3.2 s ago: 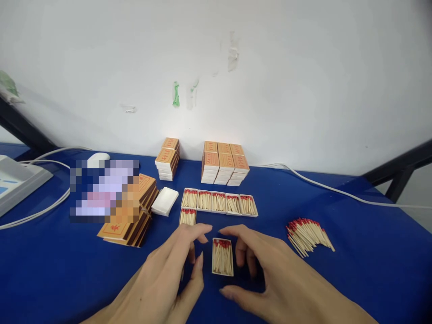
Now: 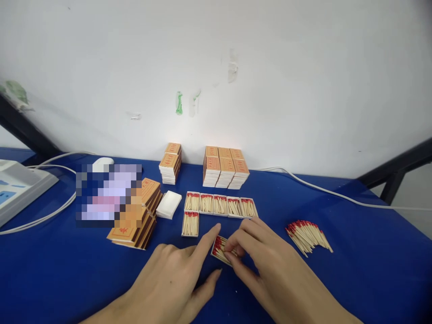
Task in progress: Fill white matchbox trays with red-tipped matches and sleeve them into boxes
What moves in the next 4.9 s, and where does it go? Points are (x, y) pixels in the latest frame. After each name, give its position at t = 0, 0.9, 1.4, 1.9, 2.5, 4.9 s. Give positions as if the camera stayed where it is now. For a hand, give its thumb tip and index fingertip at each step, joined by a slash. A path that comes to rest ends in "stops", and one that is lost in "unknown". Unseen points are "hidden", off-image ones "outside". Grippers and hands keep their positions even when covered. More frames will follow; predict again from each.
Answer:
white tray filled with matches: (223, 250) (223, 251) (213, 236) (205, 226) stops
large pile of red-tipped matches: (308, 236) (308, 236) (308, 236) (308, 236) (308, 236) (280, 243)
left hand: (208, 268)/(222, 227) (201, 252)/(216, 228) (187, 241)/(200, 234) (172, 225)/(176, 223) (172, 211)/(170, 208) unknown
right hand: (235, 247)/(232, 263) (231, 270)/(220, 232) (216, 251)/(209, 227) (211, 239)/(204, 211) (215, 241)/(212, 207) (284, 260)/(284, 239)

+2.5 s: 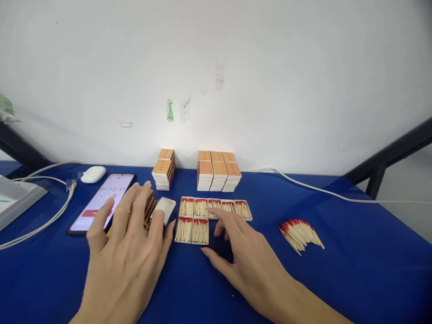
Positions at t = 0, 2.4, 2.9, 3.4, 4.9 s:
empty white matchbox tray: (165, 208) hidden (205, 295) (205, 300) (207, 299)
large pile of red-tipped matches: (300, 234) (272, 243) stops
right hand: (211, 246)/(206, 211) (278, 261)/(277, 239) (278, 271)/(270, 268) (262, 267)/(262, 274) unknown

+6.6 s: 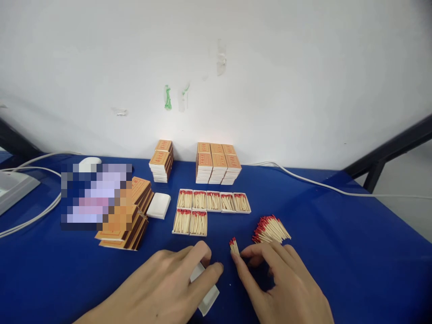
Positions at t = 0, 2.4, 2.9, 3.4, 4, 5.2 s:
left hand: (218, 310)/(219, 271) (190, 286)/(215, 276) (189, 288)/(216, 273) (194, 290)/(220, 273) (193, 295)/(218, 276) (199, 295)/(217, 276)

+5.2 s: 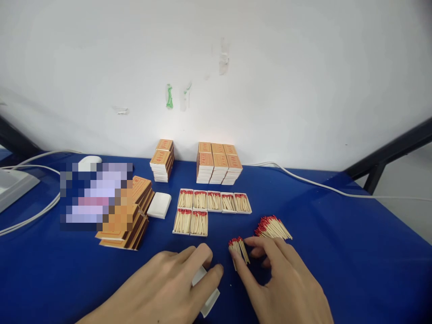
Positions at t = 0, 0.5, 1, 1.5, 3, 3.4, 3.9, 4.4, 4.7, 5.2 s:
left hand: (199, 295)/(217, 276) (200, 291)/(218, 273) (196, 291)/(218, 272) (202, 294)/(219, 272) (219, 323)/(219, 273) outside/(221, 274) stops
right hand: (235, 247)/(247, 247) (240, 249)/(252, 241) (261, 251)/(264, 251) (266, 250)/(267, 249) (269, 247)/(273, 248) (261, 251)/(264, 249) (248, 249)/(247, 256) (241, 244)/(241, 253) (239, 241)/(240, 252) (244, 240)/(244, 248)

